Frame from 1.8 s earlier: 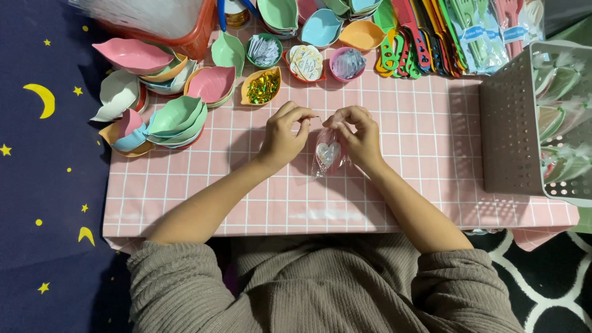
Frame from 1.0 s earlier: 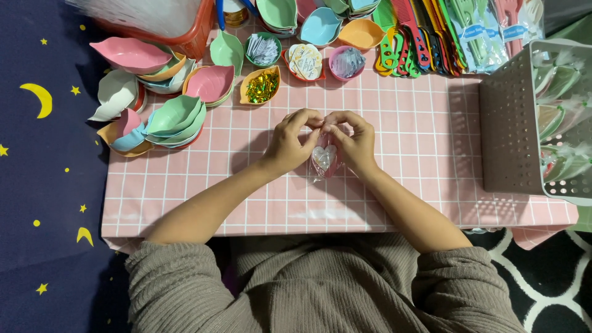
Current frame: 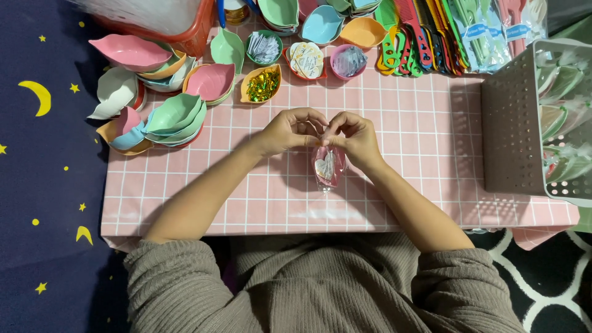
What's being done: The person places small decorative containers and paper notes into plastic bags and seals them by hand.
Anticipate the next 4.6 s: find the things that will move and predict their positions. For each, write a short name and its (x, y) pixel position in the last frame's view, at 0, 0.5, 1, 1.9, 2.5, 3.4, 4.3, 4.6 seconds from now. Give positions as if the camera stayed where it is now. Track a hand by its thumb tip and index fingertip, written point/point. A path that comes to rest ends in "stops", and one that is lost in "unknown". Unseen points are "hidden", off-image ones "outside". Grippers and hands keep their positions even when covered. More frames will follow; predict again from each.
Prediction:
pink leaf dish with heart note in tied clear bag: (328, 165) (330, 170) (326, 158) (324, 156) (321, 155) (324, 159) (320, 162) (319, 163)
left hand: (325, 144)/(330, 121) (320, 149)/(318, 141) (318, 135)/(315, 127) (320, 126)/(317, 120) (322, 124)/(320, 116) (321, 127)/(319, 122) (319, 126)/(315, 119) (314, 124)/(312, 114)
right hand: (314, 144)/(325, 135) (312, 151)/(323, 141) (322, 129)/(330, 125) (325, 126)/(328, 120) (324, 126)/(330, 111) (322, 128)/(322, 124) stops

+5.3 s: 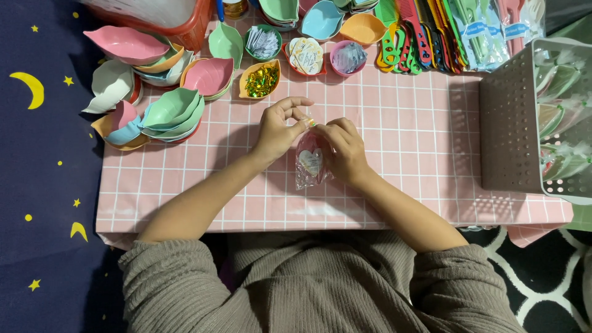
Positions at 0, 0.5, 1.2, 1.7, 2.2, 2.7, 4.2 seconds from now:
pink leaf dish with heart note in tied clear bag: (311, 158) (310, 153) (292, 161) (297, 152) (301, 153) (300, 154) (306, 161)
left hand: (309, 124)/(311, 104) (315, 123)/(317, 105) (320, 142)/(315, 102) (313, 129)/(317, 122) (314, 129)/(318, 122) (314, 126)/(318, 122) (316, 132)/(323, 126)
right hand: (321, 131)/(313, 130) (326, 121)/(323, 115) (313, 147)/(311, 137) (322, 130)/(325, 128) (322, 127)/(326, 125) (321, 126)/(321, 121) (323, 127)/(327, 126)

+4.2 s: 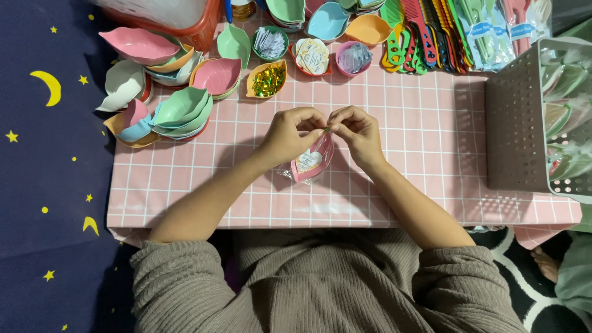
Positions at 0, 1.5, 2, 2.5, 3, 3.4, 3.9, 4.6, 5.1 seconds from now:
pink leaf dish with heart note in tied clear bag: (311, 159) (312, 155) (318, 149) (325, 149) (312, 128) (324, 140) (318, 152) (313, 165) (315, 162)
left hand: (321, 130)/(328, 124) (321, 130)/(330, 129) (330, 129)/(325, 118) (333, 129)/(336, 133) (331, 137)/(342, 117) (330, 127)/(332, 116) (332, 136)/(338, 127) (330, 140)/(331, 132) (329, 139)/(333, 129)
right hand: (328, 125)/(332, 125) (333, 120)/(337, 121) (332, 124)/(335, 126) (336, 120)/(340, 123) (343, 116)/(344, 119) (338, 116)/(340, 117) (330, 128)/(333, 129) (328, 130)/(327, 130) (333, 123)/(330, 123)

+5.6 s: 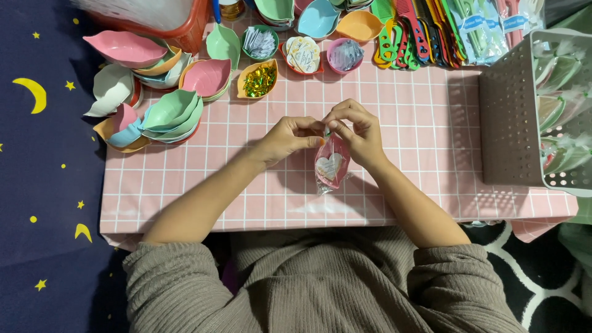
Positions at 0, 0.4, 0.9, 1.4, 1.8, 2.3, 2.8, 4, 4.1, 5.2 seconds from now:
pink leaf dish with heart note in tied clear bag: (330, 164) (324, 160) (323, 149) (322, 149) (321, 146) (321, 150) (321, 150) (312, 149) (312, 147) (313, 155)
left hand: (328, 141)/(331, 129) (327, 141)/(327, 132) (319, 120)/(320, 111) (313, 113)/(307, 113) (318, 116)/(319, 113) (317, 121)/(314, 118) (315, 118)/(316, 117) (310, 114)/(308, 114) (317, 118)/(312, 111) (320, 124)/(317, 117)
right hand: (327, 122)/(325, 123) (326, 123)/(323, 121) (319, 124)/(322, 108) (319, 122)/(320, 121) (322, 122)/(322, 119) (314, 126)/(317, 124) (316, 126)/(320, 126) (319, 121)/(318, 121) (321, 119)/(321, 118) (317, 140)/(316, 111)

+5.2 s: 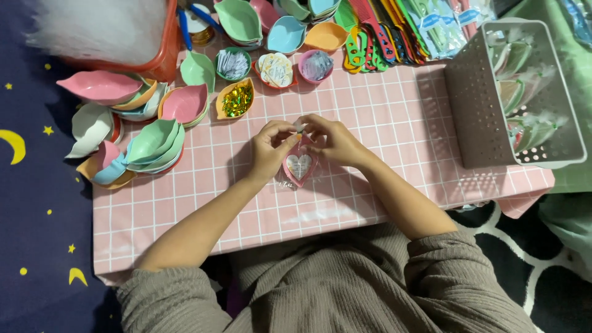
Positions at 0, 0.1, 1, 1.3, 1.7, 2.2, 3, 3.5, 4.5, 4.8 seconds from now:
pink leaf dish with heart note in tied clear bag: (299, 165) (304, 157) outside (551, 148) (533, 150) (530, 149) (538, 152) stops
clear plastic bag: hidden hidden hidden hidden hidden hidden hidden hidden (289, 162) (314, 170)
left hand: (301, 134)/(297, 128) (302, 133)/(300, 126) (309, 154)/(314, 144) (309, 153)/(314, 144) (308, 153)/(313, 145) (308, 154)/(311, 147) (195, 85)/(202, 87) (88, 53)/(83, 52) (278, 129)/(278, 108) (305, 145)/(309, 121)
right hand: (300, 150)/(295, 122) (308, 143)/(306, 116) outside (575, 129)/(585, 125) (548, 132)/(553, 149) (535, 131)/(555, 145) (319, 133)/(334, 114) (310, 124)/(332, 115) (326, 120)/(327, 118) (311, 141)/(305, 116)

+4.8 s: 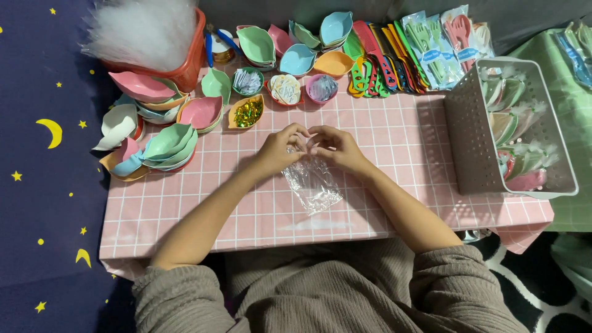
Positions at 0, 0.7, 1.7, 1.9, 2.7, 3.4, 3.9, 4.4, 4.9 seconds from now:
clear plastic bag: (311, 180) (311, 173) (313, 182) (301, 177) (300, 178) (303, 178) (306, 187) (308, 183) (324, 182)
green leaf-shaped dish: (166, 142) (166, 142) (166, 142) (166, 142) (182, 134) (208, 108) (285, 128) (290, 130) (301, 144)
left hand: (304, 157)/(310, 134) (298, 138)/(298, 135) (303, 141)/(298, 147) (296, 138)/(295, 134) (173, 125)/(176, 123) (187, 107)/(187, 81) (271, 128)/(268, 106) (277, 129)/(273, 106) (292, 136)/(293, 121)
right hand: (309, 153)/(306, 130) (316, 140)/(316, 131) (313, 145)/(314, 148) (311, 142)/(311, 144) (310, 144)/(310, 146) (311, 148)/(312, 150) (306, 156)/(307, 157) (311, 152)/(309, 151) (311, 146)/(309, 128)

